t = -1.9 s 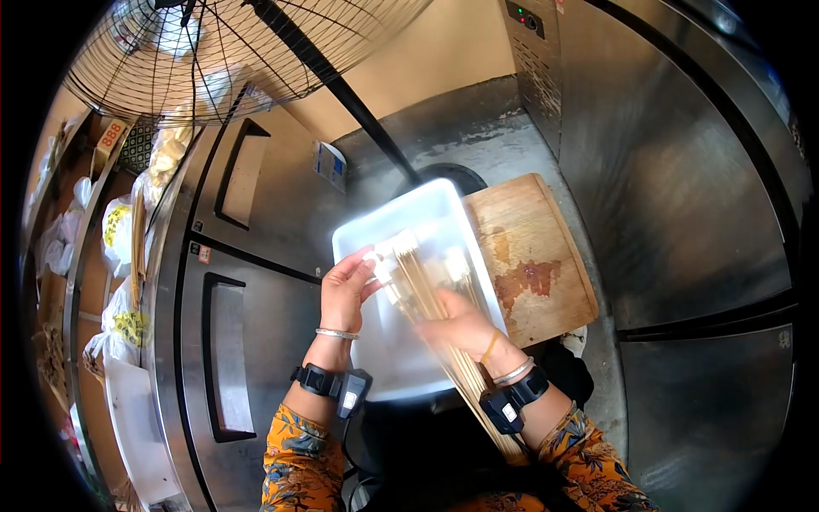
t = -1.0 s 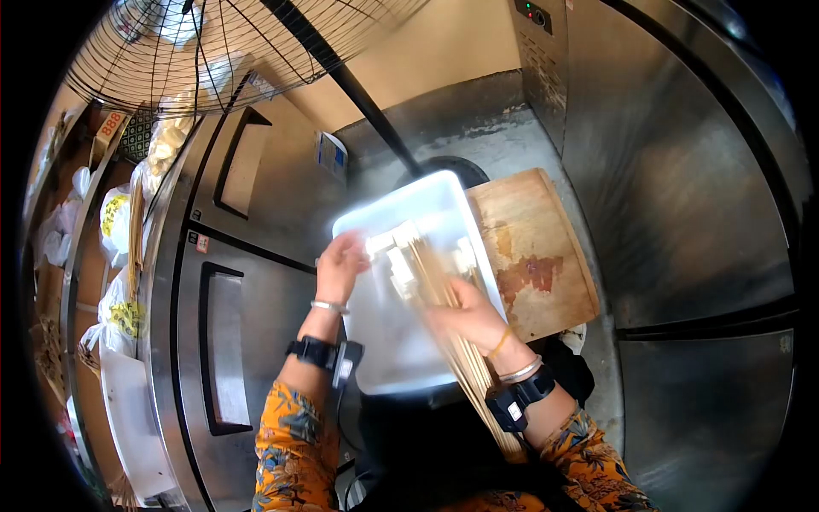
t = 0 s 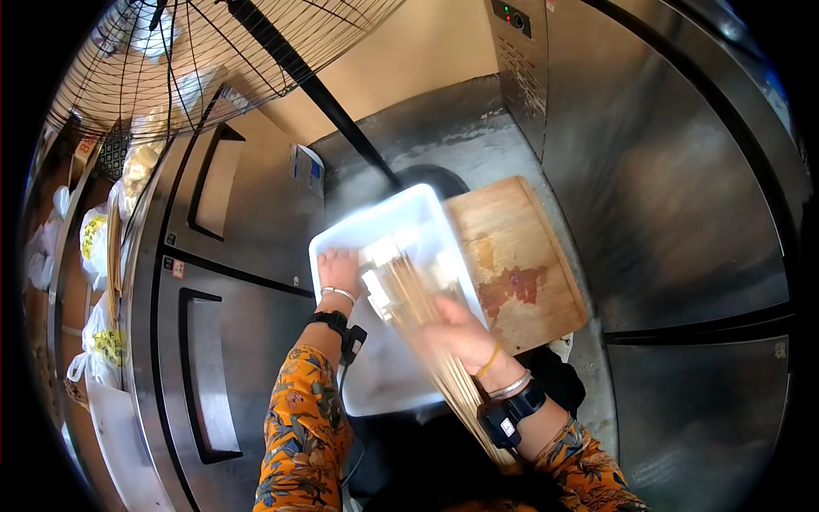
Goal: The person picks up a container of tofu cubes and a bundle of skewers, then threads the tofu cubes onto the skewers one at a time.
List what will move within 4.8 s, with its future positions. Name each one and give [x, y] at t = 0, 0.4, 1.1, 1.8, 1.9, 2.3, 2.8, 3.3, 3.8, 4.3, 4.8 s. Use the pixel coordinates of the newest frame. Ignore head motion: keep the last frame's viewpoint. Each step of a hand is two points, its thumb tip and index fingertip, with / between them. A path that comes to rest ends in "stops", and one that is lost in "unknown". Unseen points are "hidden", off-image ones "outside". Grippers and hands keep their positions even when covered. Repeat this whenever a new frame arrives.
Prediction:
bundle of bamboo skewers: [438, 352] [440, 347] [445, 359] [445, 369] [445, 366] [438, 363] [439, 368] [439, 367] [439, 367] [443, 366] [440, 360]
white tofu cube: hidden hidden hidden hidden [340, 284] [347, 282] [348, 277] [347, 271] [367, 283] hidden hidden
left hand: [350, 269]/[353, 257] [354, 271]/[353, 258] [358, 283]/[352, 269] [365, 302]/[364, 296] [346, 290]/[343, 281] [334, 274]/[344, 264] [337, 269]/[342, 260] [344, 270]/[342, 255] [369, 289]/[369, 275] [348, 277]/[343, 263] [371, 274]/[360, 260]
right hand: [421, 329]/[414, 316] [420, 330]/[413, 312] [414, 335]/[407, 310] [412, 336]/[409, 324] [410, 337]/[409, 325] [408, 344]/[400, 318] [400, 354]/[392, 322] [400, 350]/[393, 321] [404, 351]/[397, 322] [417, 333]/[412, 318] [419, 339]/[406, 308]

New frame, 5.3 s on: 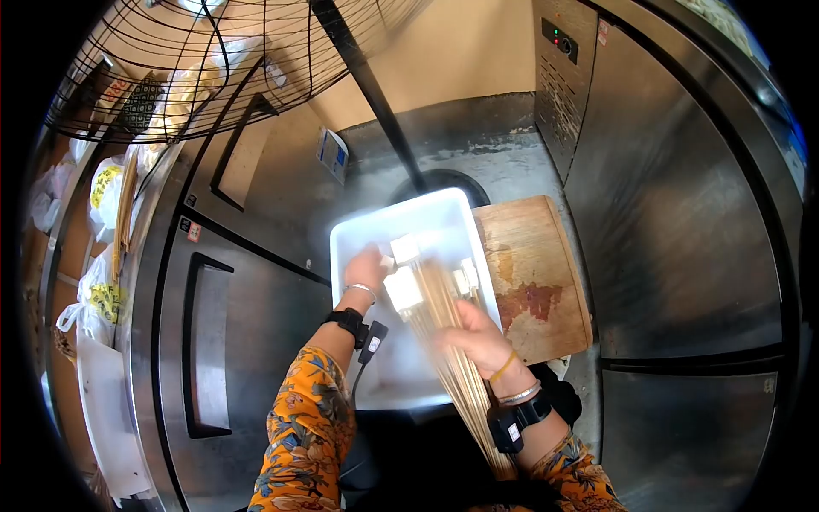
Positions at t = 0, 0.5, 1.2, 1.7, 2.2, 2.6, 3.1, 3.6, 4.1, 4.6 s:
white tofu cube: hidden [360, 253] [385, 251] [383, 250] [392, 258] [404, 275] hidden hidden hidden hidden
white tofu cube: hidden hidden hidden hidden hidden hidden hidden [363, 247] [378, 248] [381, 251]
left hand: [386, 267]/[376, 257] [351, 243]/[359, 236] [376, 250]/[384, 238] [374, 248]/[381, 237] [392, 264]/[394, 246] [405, 289]/[405, 266] [386, 270]/[374, 259] [352, 244]/[359, 237] [370, 243]/[379, 236] [380, 249]/[382, 234]

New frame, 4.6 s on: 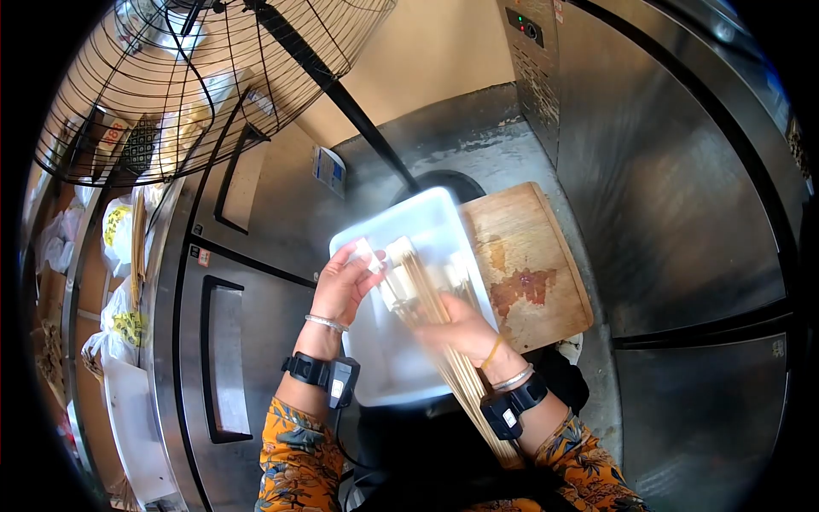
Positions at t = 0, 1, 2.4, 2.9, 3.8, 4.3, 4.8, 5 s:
white tofu cube: hidden hidden hidden hidden [350, 264] [368, 257] [368, 251] [373, 255]
left hand: [366, 253]/[368, 240] [375, 258]/[371, 238] [388, 296]/[381, 282] [387, 317]/[382, 299] [343, 262]/[338, 254] [355, 247]/[364, 239] [368, 252]/[372, 241] [377, 261]/[376, 247]
right hand: [417, 333]/[414, 311] [430, 320]/[424, 302] [430, 321]/[424, 302] [430, 318]/[426, 304] [424, 322]/[418, 302] stops

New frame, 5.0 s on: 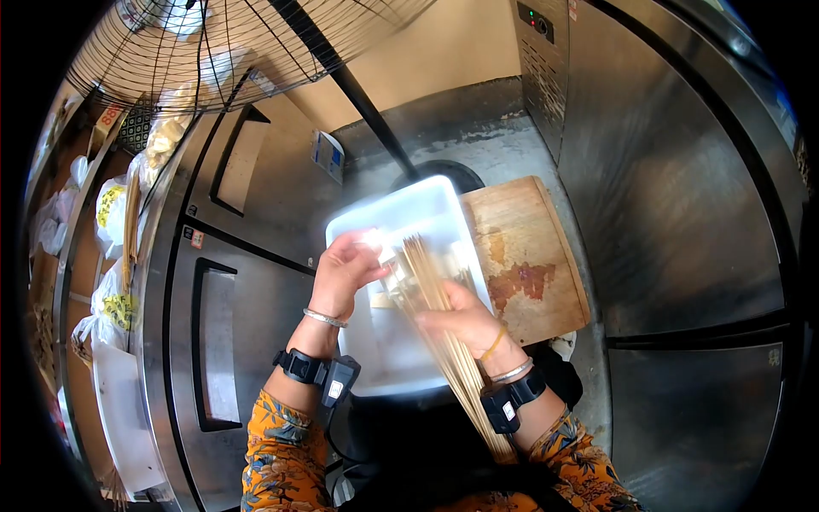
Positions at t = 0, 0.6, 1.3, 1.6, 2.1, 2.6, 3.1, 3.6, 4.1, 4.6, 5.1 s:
white tofu cube: hidden hidden hidden hidden [352, 268] [369, 244] [364, 235] [391, 250] hidden hidden hidden
white tofu cube: hidden hidden hidden hidden [386, 316] [386, 316] [386, 316] [386, 316] [374, 298] [365, 284] [405, 247]
left hand: [376, 247]/[376, 232] [376, 255]/[371, 230] [391, 311]/[384, 293] [389, 316]/[382, 302] [347, 263]/[351, 250] [353, 231]/[362, 226] [364, 237]/[366, 224] [393, 264]/[391, 242] [378, 305]/[375, 290] [361, 279]/[364, 273] [399, 244]/[403, 231]
right hand: [418, 314]/[420, 302] [425, 310]/[420, 293] [431, 306]/[426, 287] [428, 306]/[421, 285] [425, 312]/[422, 286] [419, 322]/[419, 295] [416, 320]/[417, 295] [420, 321]/[419, 293] [428, 304]/[424, 287] [428, 305]/[423, 289] [440, 300]/[431, 281]

